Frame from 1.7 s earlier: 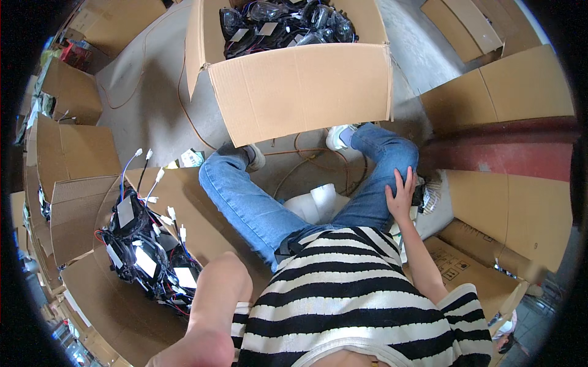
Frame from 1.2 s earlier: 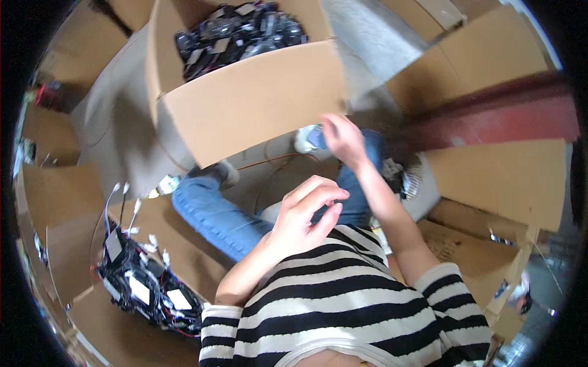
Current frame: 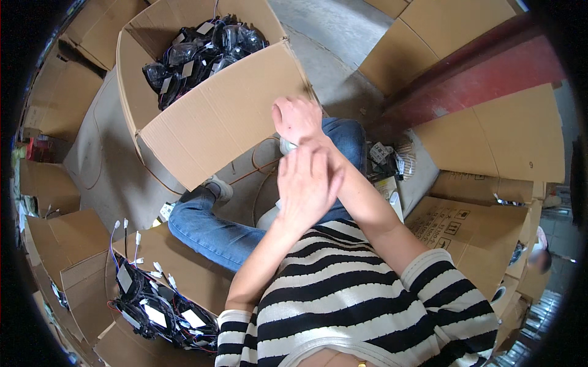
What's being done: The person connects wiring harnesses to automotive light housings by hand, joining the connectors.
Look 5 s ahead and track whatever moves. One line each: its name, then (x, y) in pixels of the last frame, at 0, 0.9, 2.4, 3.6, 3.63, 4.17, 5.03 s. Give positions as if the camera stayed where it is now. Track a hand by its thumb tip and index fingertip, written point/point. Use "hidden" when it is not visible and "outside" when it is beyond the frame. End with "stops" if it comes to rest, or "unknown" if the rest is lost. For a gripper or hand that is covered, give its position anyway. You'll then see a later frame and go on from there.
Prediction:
large open cardboard box of lamps: (213, 84) (213, 84) (206, 72) (211, 95) (212, 96) (201, 94) (224, 77)
left hand: (337, 173)/(326, 155) (341, 179)/(327, 160) (216, 142)/(206, 135) (191, 210)/(184, 211) (202, 221)/(192, 221) (132, 168)/(131, 172) (159, 174)/(150, 171)
right hand: (278, 109)/(281, 109) (278, 114)/(281, 116) (297, 91)/(299, 90) (328, 128)/(329, 125) (333, 143)/(334, 137) (323, 81)/(323, 82) (342, 94)/(343, 92)

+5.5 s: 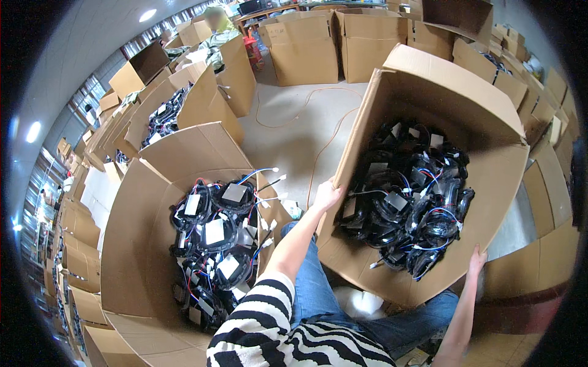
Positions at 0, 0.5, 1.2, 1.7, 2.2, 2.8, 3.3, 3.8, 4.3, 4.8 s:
large open cardboard box of lamps: (418, 188) (422, 200) (410, 204) (407, 205) (399, 222) stops
test lead with white connector: hidden hidden hidden hidden (425, 356) (400, 352) (402, 344) (371, 328) (361, 331) (358, 330)
black lamp housing with wires: hidden hidden (353, 270) (353, 270) (353, 270) (353, 270) (353, 270) (353, 270) (356, 274) (356, 293)
left hand: (343, 185)/(338, 180) (334, 225)/(330, 217) (336, 201)/(330, 192) (391, 290)/(456, 284) (359, 357)/(385, 362) (398, 295)/(395, 295) (398, 349)/(407, 342) (374, 322)/(384, 315) (361, 259)/(356, 263) (354, 284)/(349, 283)
right hand: (479, 244)/(480, 240) (470, 281)/(471, 280) (475, 258)/(476, 257) (475, 259)/(476, 258) (437, 351)/(432, 352) (398, 351)/(400, 353) (399, 366)/(405, 364) (378, 339)/(380, 334) (367, 336)/(369, 333) (366, 334)/(368, 330)

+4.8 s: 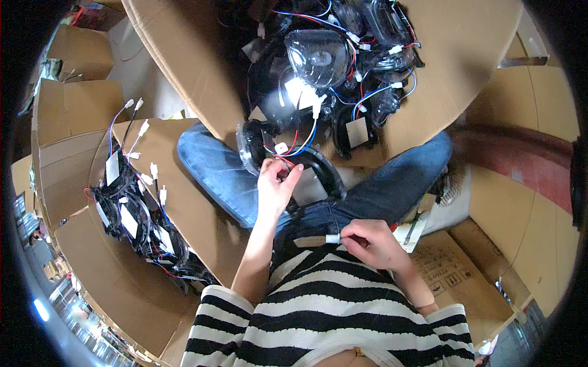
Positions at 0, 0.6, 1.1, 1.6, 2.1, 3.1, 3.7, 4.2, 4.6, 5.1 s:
test lead with white connector: (333, 239) (347, 237) (368, 232) (393, 198) (398, 218) (376, 234) (393, 224) (393, 245) (389, 244) (398, 236)
black lamp housing with wires: (308, 179) (289, 153) (302, 167) (298, 179) (317, 190) (324, 186) (325, 179) (327, 171) (324, 173) (322, 172)
left hand: (298, 170)/(291, 170) (296, 176)/(298, 167) (322, 190)/(334, 176) (354, 217)/(361, 216) (366, 236)/(358, 250) (349, 247)/(344, 257) (338, 227)/(341, 229) (329, 209)/(335, 211) (330, 209)/(331, 215) (312, 205)/(312, 210)
right hand: (345, 244)/(345, 238) (357, 240)/(357, 236) (376, 236)/(379, 232) (401, 204)/(400, 201) (407, 217)/(402, 215) (388, 238)/(391, 237) (400, 223)/(400, 225) (403, 247)/(404, 245) (400, 245)/(406, 242) (409, 241)/(415, 241)

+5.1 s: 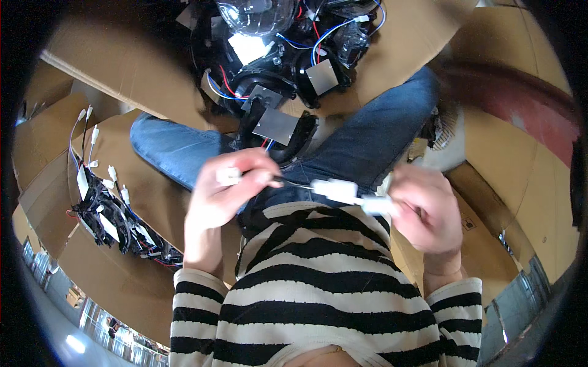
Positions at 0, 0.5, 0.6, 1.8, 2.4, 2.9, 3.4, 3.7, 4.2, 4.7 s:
test lead with white connector: (377, 206) (456, 311) (459, 314) (470, 262) (294, 214) (298, 214) (309, 233) (292, 238) (300, 221) (301, 229)
black lamp housing with wires: (278, 128) (74, 246) (94, 249) hidden hidden hidden hidden hidden hidden hidden
black lamp housing with wires: (264, 95) (264, 95) (264, 95) (278, 102) (282, 144) (280, 154) (276, 165) (275, 166) (274, 158) (275, 158)
left hand: (258, 176)/(263, 179) (53, 297)/(52, 296) (66, 238)/(54, 240) (249, 105)/(264, 95) (276, 216)/(283, 193) (273, 226)/(278, 196) (255, 228)/(264, 228) (259, 227)/(267, 224) (258, 231)/(261, 227) (255, 233)/(260, 235)
right hand: (390, 214)/(399, 213) (501, 340)/(497, 339) (503, 335)/(503, 337) (451, 263)/(437, 265) (307, 222)/(312, 221) (313, 216)/(317, 216) (322, 230)/(328, 233) (305, 236)/(307, 230) (311, 222)/(310, 219) (314, 226)/(315, 224)

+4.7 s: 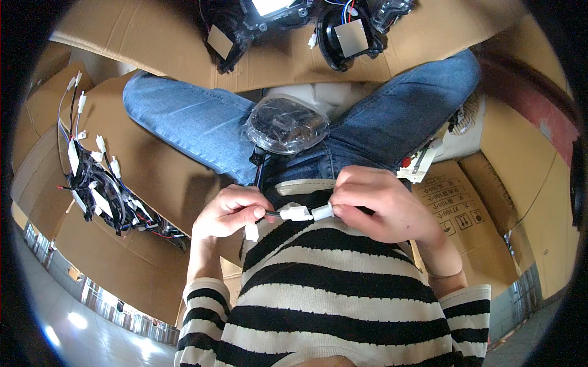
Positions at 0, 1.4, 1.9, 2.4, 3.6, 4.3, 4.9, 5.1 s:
test lead with white connector: (322, 212) (359, 175) (346, 169) (333, 168) (275, 215) (251, 201) (267, 180) (282, 186)
black lamp housing with wires: (286, 124) (122, 235) stops
black lamp housing with wires: (223, 44) (223, 44) (236, 43) (228, 40) (254, 124) (253, 123) (252, 122) (257, 117)
left hand: (265, 213)/(270, 214) (95, 185)/(87, 176) (213, 24)/(211, 24) (218, 33)/(216, 36) (225, 197)/(248, 200) (225, 210)/(239, 219) (218, 195)/(255, 172) (225, 184)/(247, 165)
right hand: (338, 209)/(340, 207) (372, 179)/(373, 179) (361, 172)/(359, 172) (345, 171)/(346, 170) (291, 214)/(295, 211) (265, 203)/(272, 200) (283, 183)/(292, 179) (298, 187)/(304, 183)

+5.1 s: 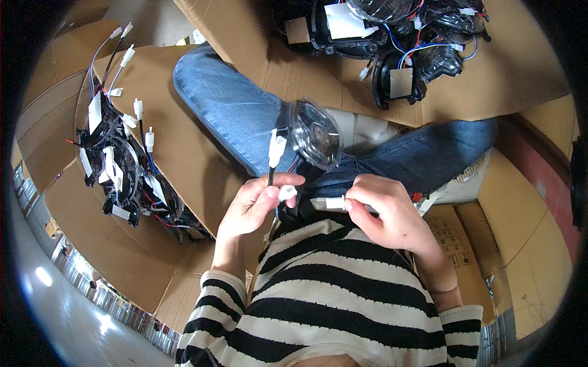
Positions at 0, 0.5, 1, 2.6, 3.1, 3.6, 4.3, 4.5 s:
test lead with white connector: (335, 204) (339, 211) (340, 214) (496, 320) hidden hidden (341, 222) (339, 218)
black lamp housing with wires: (315, 134) (313, 133) (313, 128) (202, 252) hidden hidden hidden hidden
black lamp housing with wires: (399, 83) (399, 83) (399, 83) (399, 83) (399, 85) (400, 83) (334, 152) (332, 139)
left hand: (279, 190)/(297, 176) (298, 214)/(314, 192) (300, 210)/(321, 190) (174, 229)/(166, 222) (401, 67)/(390, 56) (375, 114)/(374, 107) (325, 205)/(328, 158) (317, 195)/(332, 162)
right hand: (350, 207)/(355, 205) (353, 212)/(361, 217) (353, 215)/(359, 212) (508, 346)/(503, 362) unknown

